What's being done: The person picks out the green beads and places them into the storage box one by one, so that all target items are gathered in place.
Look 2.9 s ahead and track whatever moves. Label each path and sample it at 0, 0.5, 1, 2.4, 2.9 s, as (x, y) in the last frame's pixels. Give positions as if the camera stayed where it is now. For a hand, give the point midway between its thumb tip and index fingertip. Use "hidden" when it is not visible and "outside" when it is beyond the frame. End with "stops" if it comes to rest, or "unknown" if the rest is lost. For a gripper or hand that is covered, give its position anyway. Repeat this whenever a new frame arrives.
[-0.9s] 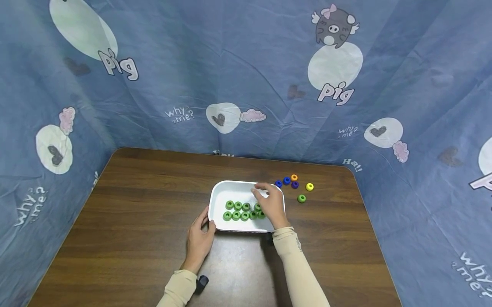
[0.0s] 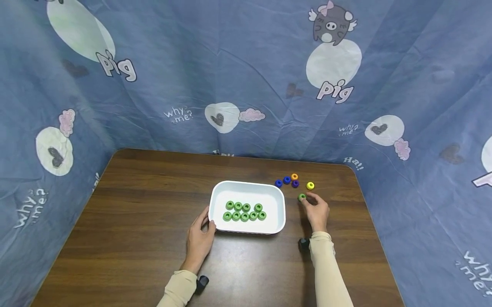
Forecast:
green bead: (302, 197) (302, 197) (302, 198) (270, 201) (266, 205)
right hand: (296, 195) (294, 196) (294, 197) (262, 200) (256, 204)

